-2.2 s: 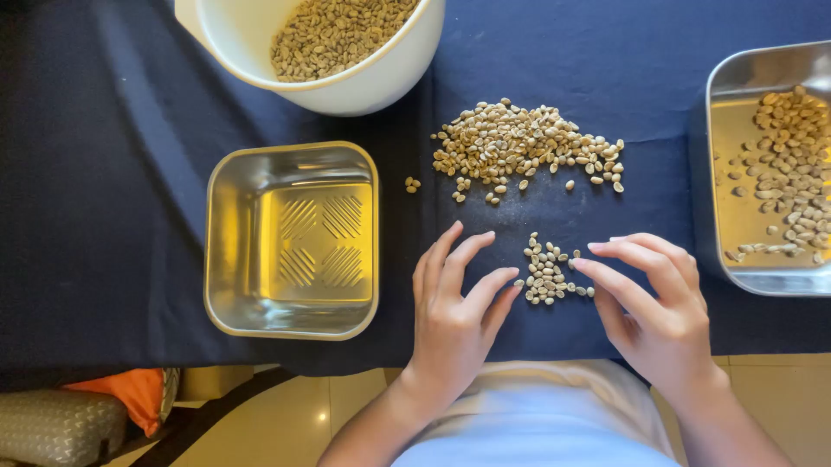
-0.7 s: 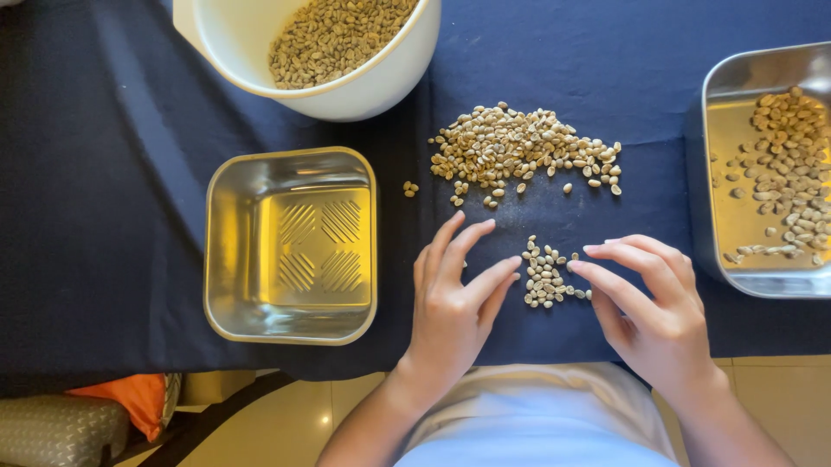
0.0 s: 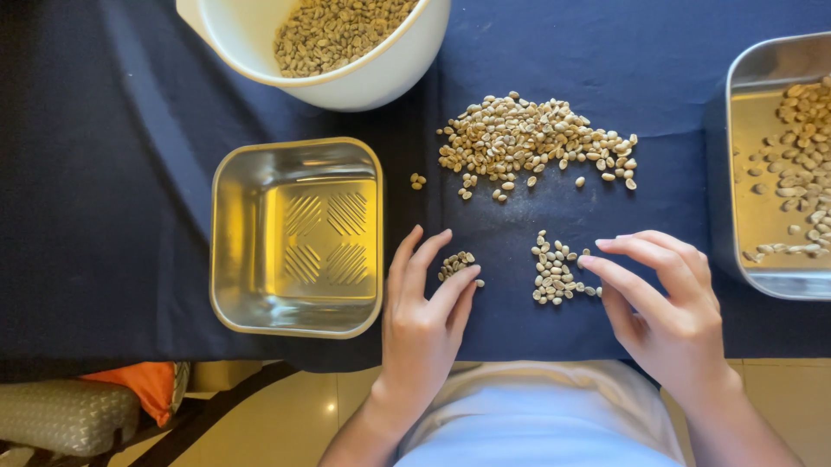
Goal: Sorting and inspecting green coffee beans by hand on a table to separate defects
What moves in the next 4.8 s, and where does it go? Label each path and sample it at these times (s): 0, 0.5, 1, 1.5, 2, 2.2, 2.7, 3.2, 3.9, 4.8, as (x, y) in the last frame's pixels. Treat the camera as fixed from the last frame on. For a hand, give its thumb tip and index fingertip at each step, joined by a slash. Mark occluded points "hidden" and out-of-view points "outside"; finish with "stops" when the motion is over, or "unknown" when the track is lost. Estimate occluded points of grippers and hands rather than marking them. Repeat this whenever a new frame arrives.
left hand: (469, 278)/(475, 270) (456, 268)/(474, 257) (445, 270)/(474, 254) (504, 247)/(537, 239) (514, 262)/(532, 260) (514, 264)/(520, 269) (527, 265)/(517, 269) (494, 248)/(513, 242) (515, 258)/(517, 256) (509, 251)/(506, 256)
right hand: (614, 267)/(585, 262) (614, 267)/(587, 262) (612, 267)/(586, 262) (611, 269)/(586, 263) (613, 269)/(587, 262) (614, 271)/(588, 263) (608, 272)/(586, 264) (614, 277)/(705, 224) (606, 277)/(657, 228) (604, 273)/(587, 254)

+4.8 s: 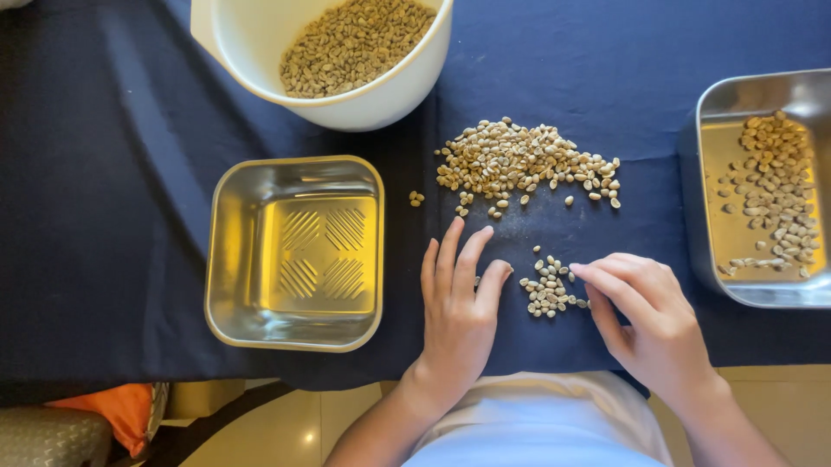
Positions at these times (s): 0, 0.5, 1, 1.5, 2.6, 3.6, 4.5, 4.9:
yellowish coffee bean: hidden (511, 268) hidden hidden (544, 262) (519, 294) (520, 306) (520, 307)
left hand: (506, 266)/(503, 271) (491, 269)/(501, 255) (495, 270)/(501, 257) (497, 275)/(503, 262) (494, 274)/(505, 260) (502, 297)/(513, 296) (498, 302)/(509, 301) (497, 305)/(509, 300)
right hand: (595, 287)/(579, 268) (520, 275)/(522, 262) (517, 265)/(527, 265) (563, 253)/(557, 240) (552, 274)/(541, 253) (533, 301)/(538, 283) (529, 313)/(532, 298) (528, 313)/(533, 302)

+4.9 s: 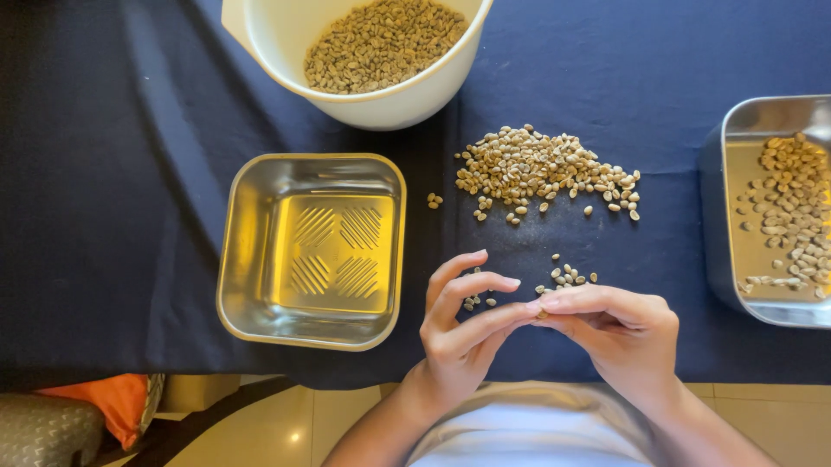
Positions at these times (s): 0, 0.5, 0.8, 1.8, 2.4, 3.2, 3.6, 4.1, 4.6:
yellowish coffee bean: (541, 314) hidden hidden (610, 326) hidden hidden hidden hidden hidden
left hand: (519, 311)/(532, 307) (504, 312)/(535, 309) (505, 303)/(544, 308) (512, 292)/(548, 289) (513, 294)/(547, 288) (531, 286)/(542, 281) (537, 289)/(536, 286) (542, 293)/(535, 280) (538, 286)/(526, 287)
right hand: (545, 320)/(550, 309) (551, 320)/(554, 313) (563, 322)/(553, 315) (602, 312)/(632, 326) (715, 262)/(714, 277) unknown

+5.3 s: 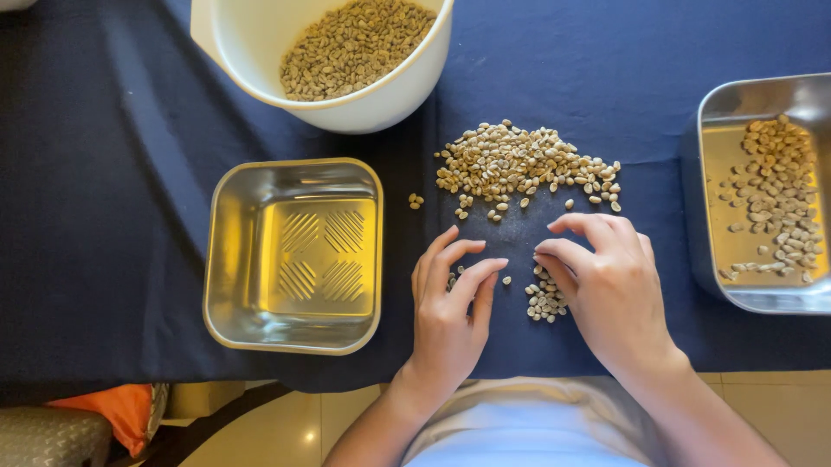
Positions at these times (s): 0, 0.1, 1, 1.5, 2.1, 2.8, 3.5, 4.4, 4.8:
left hand: (489, 273)/(502, 265) (489, 273)/(502, 265) (491, 272)/(503, 265) (491, 272)/(503, 265) (492, 273)/(505, 263) (493, 273)/(503, 264) (514, 284)/(515, 281) (532, 298)/(523, 300) (520, 288)/(516, 291)
right hand: (541, 257)/(541, 252) (539, 258)/(540, 254) (568, 255)/(543, 231) (561, 263)/(529, 246) (525, 271)/(528, 269) (514, 288)/(520, 287) (574, 269)/(577, 271) (573, 275)/(565, 270) (572, 274)/(565, 272)

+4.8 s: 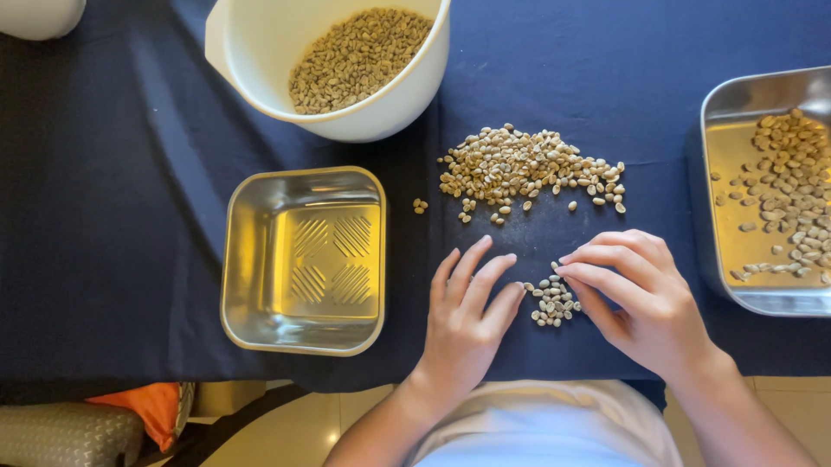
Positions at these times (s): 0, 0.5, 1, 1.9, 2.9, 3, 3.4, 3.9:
left hand: (522, 291)/(518, 294) (501, 286)/(510, 280) (515, 296)/(512, 296) (506, 285)/(503, 287) stops
right hand: (572, 277)/(565, 274) (554, 292)/(541, 280) (527, 298)/(529, 296) (615, 309)/(643, 282) (571, 306)/(565, 296) stops

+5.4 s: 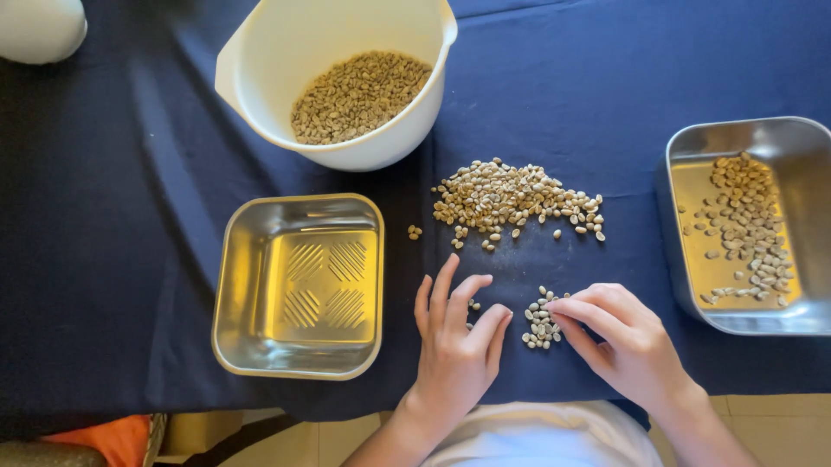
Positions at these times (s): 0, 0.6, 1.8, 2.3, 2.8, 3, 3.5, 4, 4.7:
pale green coffee bean: (527, 337) (527, 337) (529, 333) (496, 308) hidden hidden hidden hidden hidden
left hand: (505, 313)/(504, 316) (507, 311)/(503, 314) (525, 330)/(516, 330) (474, 300)/(491, 291) (502, 309)/(494, 309) (503, 310)/(498, 311) (505, 309)/(500, 312) (524, 320)/(522, 325) (511, 312)/(504, 312)

